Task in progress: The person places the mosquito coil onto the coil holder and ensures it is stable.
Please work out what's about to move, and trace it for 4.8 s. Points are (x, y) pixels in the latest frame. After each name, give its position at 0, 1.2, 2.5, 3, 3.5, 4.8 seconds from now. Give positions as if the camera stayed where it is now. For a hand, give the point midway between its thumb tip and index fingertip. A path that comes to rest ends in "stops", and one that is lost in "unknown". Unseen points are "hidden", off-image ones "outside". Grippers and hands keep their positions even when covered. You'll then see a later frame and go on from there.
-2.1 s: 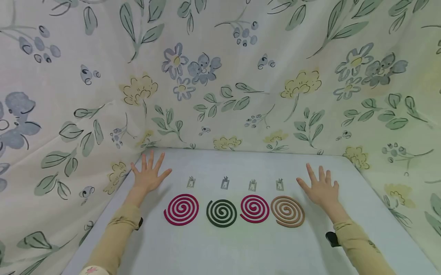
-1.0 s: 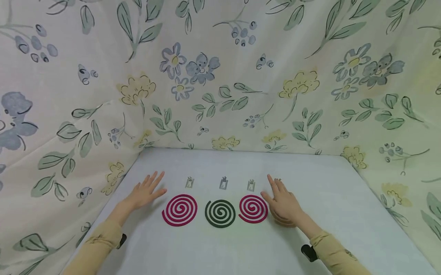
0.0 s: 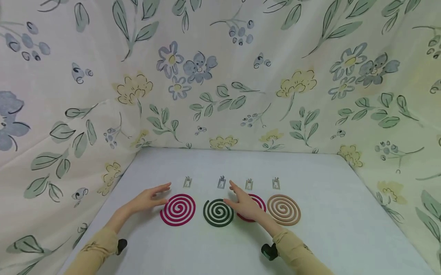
magenta spiral mosquito coil: (178, 209) (178, 209) (179, 209) (179, 208) (178, 207) (181, 201)
left hand: (167, 194) (167, 201) (168, 203) (168, 203) (167, 203) (167, 198)
right hand: (226, 191) (194, 208) (191, 214) (190, 212) (190, 208) (195, 198)

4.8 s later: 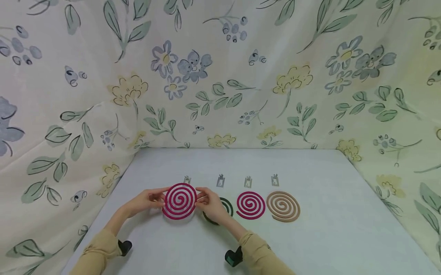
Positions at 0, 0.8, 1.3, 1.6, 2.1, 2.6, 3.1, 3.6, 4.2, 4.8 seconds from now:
magenta spiral mosquito coil: (180, 200) (182, 182) (184, 174) stops
left hand: (166, 198) (165, 182) (168, 176) (171, 175) stops
right hand: (194, 198) (197, 182) (199, 176) (200, 177) (201, 181) (201, 180) (200, 180) stops

